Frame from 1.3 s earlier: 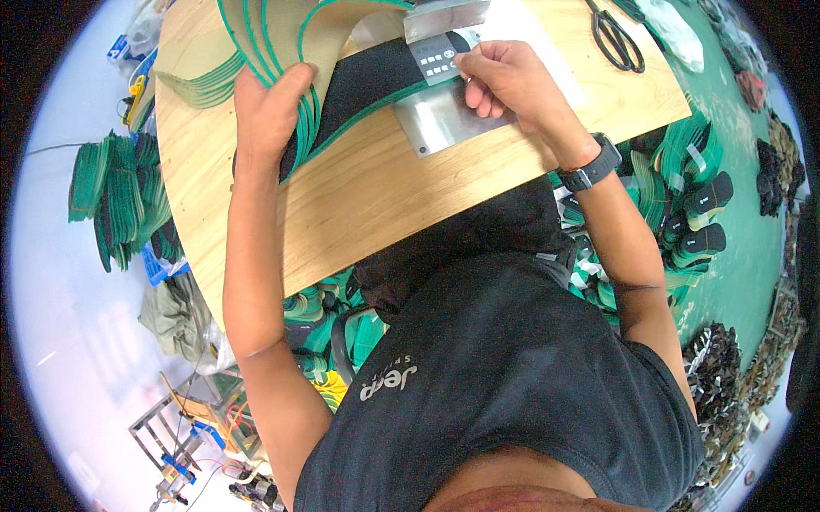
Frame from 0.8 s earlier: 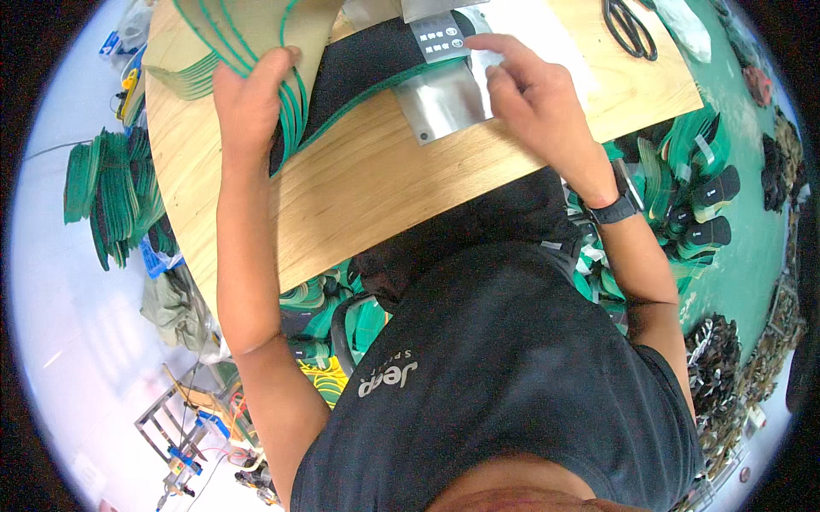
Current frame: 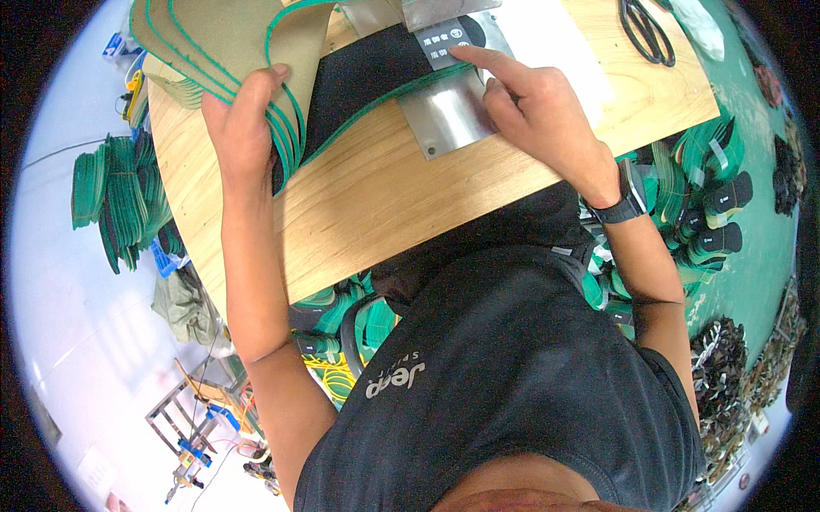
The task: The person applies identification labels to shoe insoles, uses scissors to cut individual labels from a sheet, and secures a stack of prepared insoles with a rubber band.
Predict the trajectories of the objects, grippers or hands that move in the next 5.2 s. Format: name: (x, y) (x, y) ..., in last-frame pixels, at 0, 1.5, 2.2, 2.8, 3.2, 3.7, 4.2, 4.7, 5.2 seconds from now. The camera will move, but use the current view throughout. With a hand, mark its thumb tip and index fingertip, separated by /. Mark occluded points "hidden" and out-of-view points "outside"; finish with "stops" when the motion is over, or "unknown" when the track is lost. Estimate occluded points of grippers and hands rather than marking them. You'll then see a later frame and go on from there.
stack of black and green insoles: (305, 87) (359, 78) (351, 79) (353, 79) (355, 78) (354, 76) (354, 78) (301, 86) (304, 95)
small clear label piece: (445, 45) hidden (446, 43) (447, 42) (447, 41) (440, 33) (459, 30) (476, 29) (444, 44)
left hand: (274, 67)/(270, 50) (388, 91)/(348, 12) (389, 88)/(355, 24) (386, 92)/(357, 29) (388, 93)/(357, 27) (383, 93)/(351, 26) (377, 86)/(338, 21) (268, 47)/(274, 40) (275, 47)/(280, 50)
right hand: (493, 86)/(462, 58) (533, 90)/(525, 63) (474, 65)/(460, 49) (465, 61)/(464, 33) (455, 64)/(452, 41) (454, 57)/(453, 44) (579, 34)/(567, 25) (478, 37)/(486, 33) (488, 86)/(463, 52)

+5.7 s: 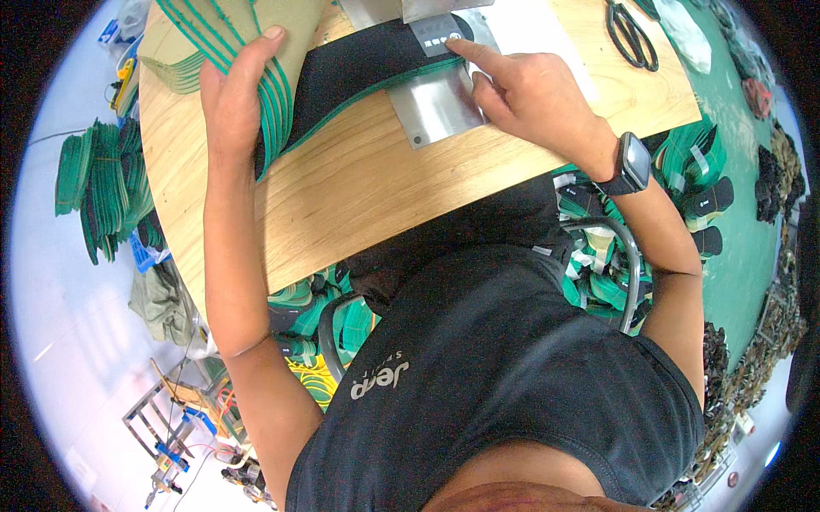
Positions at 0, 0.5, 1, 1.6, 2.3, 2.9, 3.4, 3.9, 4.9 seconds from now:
stack of black and green insoles: (295, 79) (297, 79) (295, 76) (303, 80) (329, 58) (341, 71) stops
black scissors: (628, 29) (628, 29) (628, 29) (628, 29) (628, 29) (628, 29) (628, 29) (620, 37) (602, 169)
long clear strip of white labels: hidden hidden hidden hidden hidden (613, 182) (611, 169) (513, 189) (507, 202)
left hand: (270, 28)/(274, 23) (278, 28)/(280, 26) (267, 20)/(270, 19) (296, 32)/(287, 22) (308, 27)/outside (559, 93)/(567, 123) (568, 19)/(586, 17) (508, 90)/(517, 83) (528, 99)/(525, 98)
right hand: (484, 76)/(458, 44) (478, 75)/(453, 39) (466, 91)/(467, 78) (562, 89)/(566, 58) outside (634, 127)/(632, 153) (640, 190)/(646, 174) (629, 35)/(639, 47) (624, 250)/(589, 176)

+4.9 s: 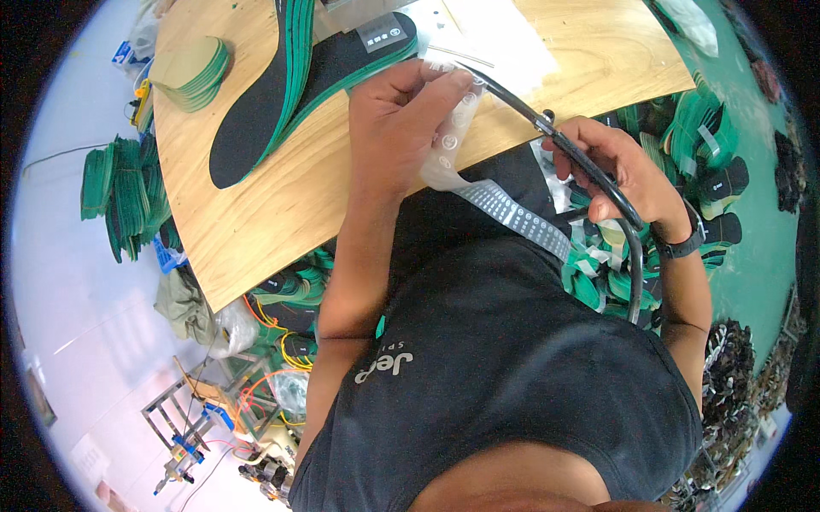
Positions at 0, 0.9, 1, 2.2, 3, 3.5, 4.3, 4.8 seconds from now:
stack of black and green insoles: (287, 87) (287, 87) (287, 87) (287, 87) (286, 77) (265, 95) (268, 93) (275, 89)
black scissors: (561, 138) (563, 156) (564, 158) (587, 9) stops
long clear strip of white labels: (455, 182) (453, 203) (454, 204) (468, 180) (422, 184) (444, 138) (444, 140) (441, 147)
left hand: (459, 79)/(463, 79) (482, 109)/(490, 119) (484, 110)/(492, 120) (445, 107)/(426, 75) (296, 83)/(273, 33) (236, 78)/(234, 66) (265, 76)/(262, 61) (274, 78)/(268, 62)
right hand: (588, 220)/(554, 149) (587, 227)/(560, 163) (588, 231)/(560, 163) (468, 178)/(479, 168) (428, 163)/(442, 174) (411, 53)/(421, 80) (407, 61)/(426, 88) (405, 62)/(425, 92)

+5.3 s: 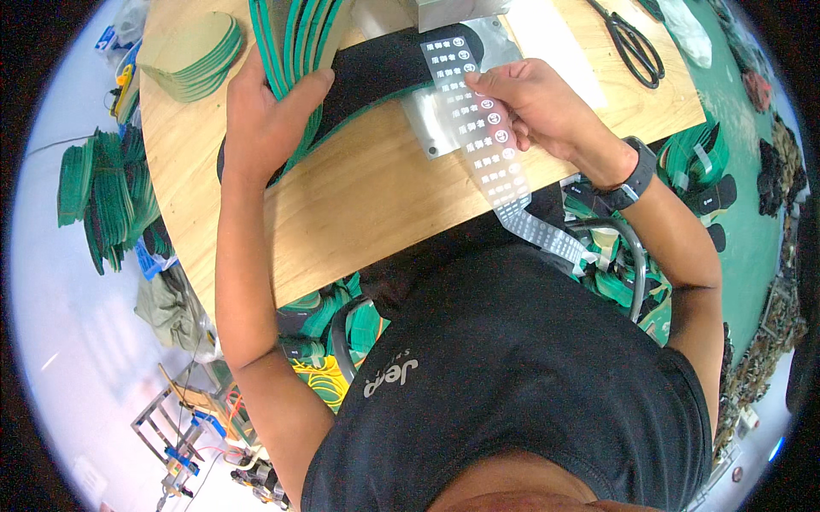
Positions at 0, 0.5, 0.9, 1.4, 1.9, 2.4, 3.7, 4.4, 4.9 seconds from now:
stack of black and green insoles: (320, 84) (323, 80) (347, 85) (303, 85) (296, 95) (299, 104) (283, 98) (284, 102) (296, 95)
long clear strip of white labels: (497, 169) (500, 170) (498, 173) (499, 177) (501, 166) (510, 175) (506, 165) (514, 162) (513, 164)
left hand: (321, 73)/(306, 45) (352, 80)/(325, 28) (376, 105)/(352, 16) (289, 75)/(280, 56) (283, 76)/(280, 71) (298, 80)/(290, 67) (272, 75)/(265, 69) (279, 74)/(274, 72) (299, 77)/(283, 69)
right hand: (469, 78)/(486, 114) (471, 76)/(482, 107) (473, 75)/(480, 107) (475, 94)/(485, 126) (457, 71)/(461, 100) (460, 74)/(465, 98) (462, 72)/(468, 94) (462, 63)/(459, 85) (459, 70)/(460, 89)

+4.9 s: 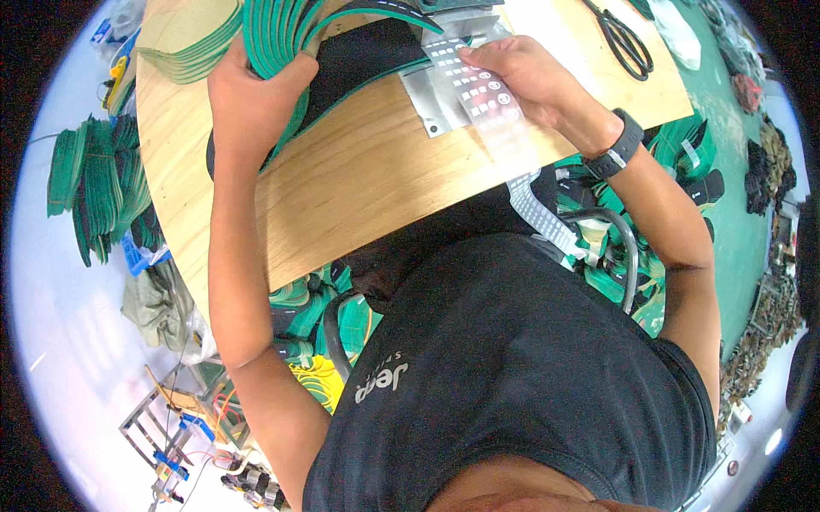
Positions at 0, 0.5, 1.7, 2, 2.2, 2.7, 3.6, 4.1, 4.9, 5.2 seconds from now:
stack of black and green insoles: (305, 67) (317, 68) (329, 71) (334, 66) (324, 64) (288, 72) (292, 78) (295, 78) (320, 73) (326, 65)
long clear strip of white labels: (510, 147) (504, 148) (496, 157) (510, 152) (526, 152) (489, 150) (495, 150) (494, 149) (494, 156) (488, 160)
left hand: (307, 52)/(290, 46) (319, 57)/(290, 20) (355, 79)/(309, 3) (354, 84)/(319, 5) (329, 71)/(301, 16) (278, 54)/(261, 44) (285, 58)/(273, 35) (292, 60)/(279, 37) (334, 83)/(302, 14) (332, 96)/(313, 23)
right hand: (459, 56)/(459, 75) (475, 55)/(469, 72) (480, 70)/(494, 99) (516, 56)/(503, 68) (546, 64)/(532, 71) (465, 58)/(476, 82) (467, 58)/(484, 88) (468, 57)/(484, 88) (470, 58)/(486, 89) (468, 71)/(477, 96)

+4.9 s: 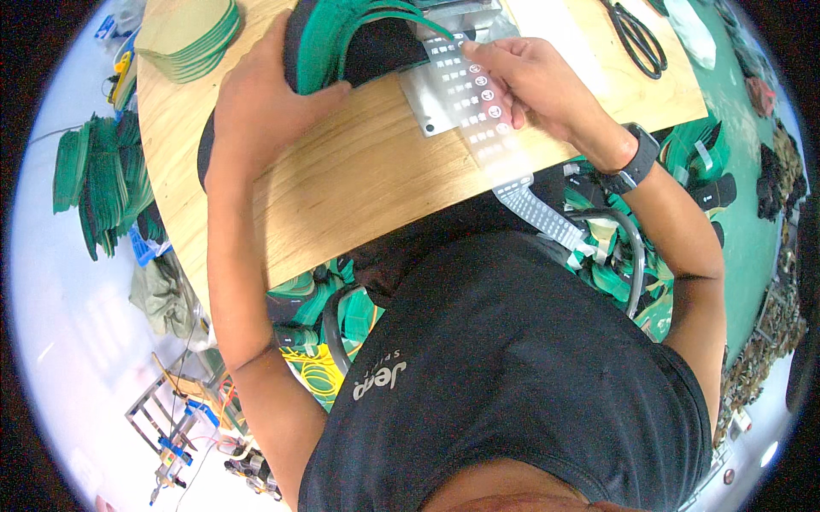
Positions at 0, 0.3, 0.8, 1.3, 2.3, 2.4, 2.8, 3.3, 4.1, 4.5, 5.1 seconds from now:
stack of black and green insoles: (314, 70) (321, 62) (303, 72) (226, 128) (746, 92) (699, 38) (640, 18) (653, 31) stops
banded stack of tan and green insoles: (188, 38) (188, 38) (188, 38) (188, 38) (188, 38) (188, 38) (188, 38) (209, 12) (141, 226) (257, 294) (312, 282)
long clear strip of white labels: (497, 154) (488, 157) (547, 107) (503, 58) stops
left hand: (329, 80)/(294, 11) (328, 93)/(306, 19) (270, 106)/(254, 62) (224, 196)/(166, 154) (123, 120)/(124, 103) (145, 75)/(142, 73) (145, 50)/(160, 56) (186, 14)/(186, 24) (171, 124)/(142, 124) (280, 196)/(220, 145) (332, 233)/(236, 168)
right hand: (469, 53)/(486, 85) (466, 66)/(476, 92) outside (457, 130)/(448, 50) unknown

